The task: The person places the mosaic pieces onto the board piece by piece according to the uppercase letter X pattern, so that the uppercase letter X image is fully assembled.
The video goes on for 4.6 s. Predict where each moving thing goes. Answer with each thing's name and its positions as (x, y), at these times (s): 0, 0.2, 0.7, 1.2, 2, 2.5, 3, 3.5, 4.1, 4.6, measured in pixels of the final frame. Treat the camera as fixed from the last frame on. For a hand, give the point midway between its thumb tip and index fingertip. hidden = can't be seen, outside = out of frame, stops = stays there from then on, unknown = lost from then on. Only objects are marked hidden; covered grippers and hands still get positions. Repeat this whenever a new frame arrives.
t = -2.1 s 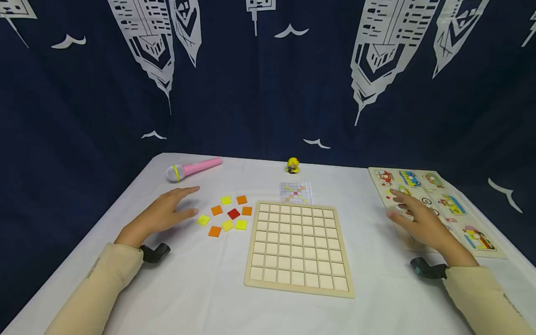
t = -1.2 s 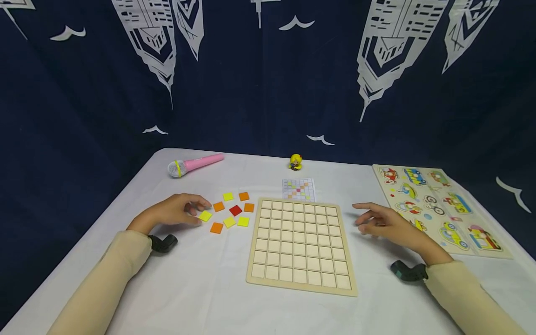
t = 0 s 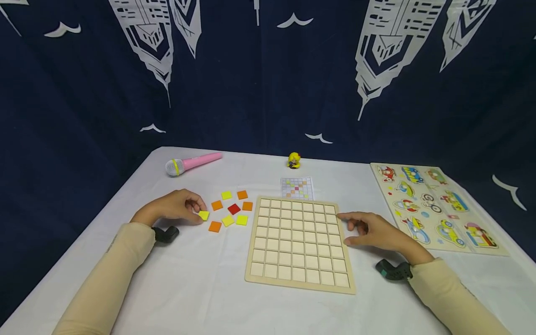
yellow square mosaic tile: (204, 215) (204, 213) (220, 208) (247, 206) (271, 206) (274, 209) stops
left hand: (208, 218) (210, 215) (225, 212) (250, 209) (276, 208) (279, 211) (280, 214) (270, 206) (239, 212) (222, 226)

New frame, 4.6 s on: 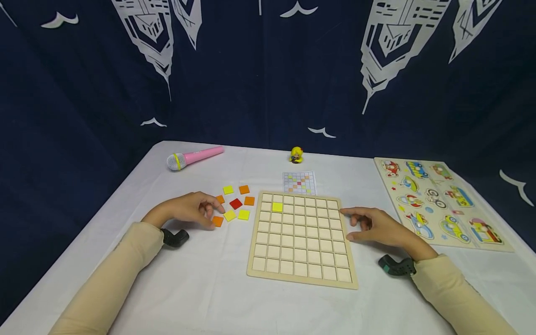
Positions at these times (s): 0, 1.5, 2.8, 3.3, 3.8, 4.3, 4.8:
orange square mosaic tile: (218, 221) (222, 212) (266, 210) (290, 206) (308, 201) (323, 206) (325, 211)
left hand: (224, 221) (225, 213) (268, 212) (291, 208) (310, 205) (325, 208) (327, 212)

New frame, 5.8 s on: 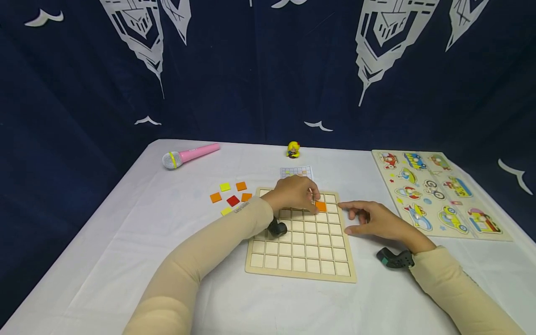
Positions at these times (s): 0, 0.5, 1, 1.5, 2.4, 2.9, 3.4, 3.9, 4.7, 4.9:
yellow square mosaic tile: (226, 211) (226, 211) (226, 211) (226, 211) (226, 211) (227, 217) (230, 217) (245, 210) (275, 208) (282, 210)
left hand: (323, 207) (316, 203) (292, 205) (259, 200) (230, 214) (230, 218) (231, 218) (247, 212) (276, 211) (283, 211)

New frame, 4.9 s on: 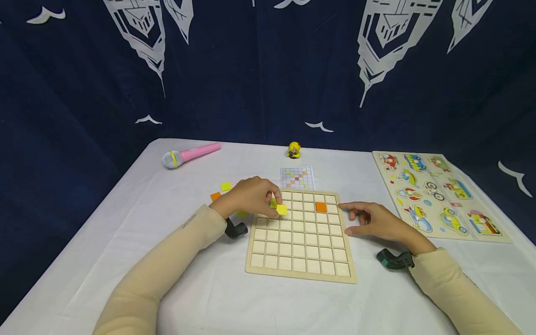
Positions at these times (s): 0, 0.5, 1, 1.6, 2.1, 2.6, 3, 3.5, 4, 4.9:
orange square mosaic tile: (215, 196) (215, 196) (215, 196) (215, 196) (215, 196) (215, 196) (215, 196) (215, 196) (220, 198) (241, 187)
left hand: (284, 211) (289, 213) (289, 215) (286, 207) (263, 199) (236, 192) (222, 191) (221, 197) (223, 197) (242, 188)

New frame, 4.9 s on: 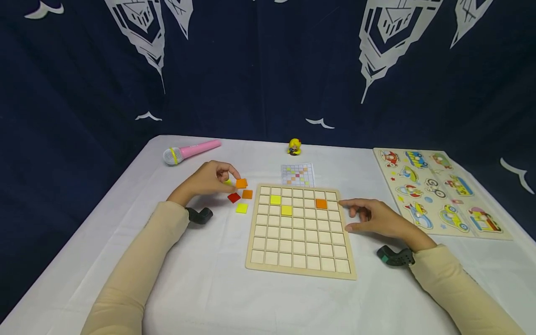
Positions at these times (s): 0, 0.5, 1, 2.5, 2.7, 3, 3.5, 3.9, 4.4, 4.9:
orange square mosaic tile: (241, 184) (262, 190) (284, 200) (311, 212) stops
left hand: (243, 186) (264, 192) (286, 201) (312, 213) (312, 214) (309, 210) (285, 204) (260, 197) (240, 195) (238, 199)

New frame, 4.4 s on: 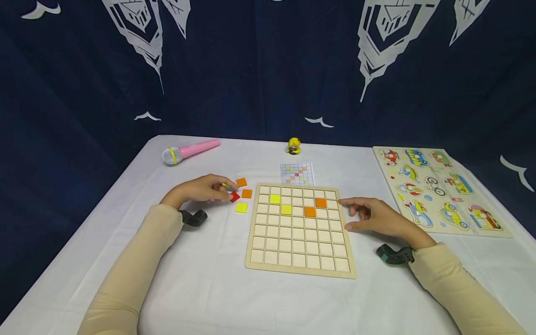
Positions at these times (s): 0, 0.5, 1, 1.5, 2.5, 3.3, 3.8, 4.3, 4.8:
red square mosaic tile: (234, 197) (233, 198) (233, 196) (245, 195) (285, 209) (296, 221) stops
left hand: (239, 195) (237, 198) (236, 197) (248, 197) (288, 210) (301, 221) (303, 223) (297, 216) (276, 200)

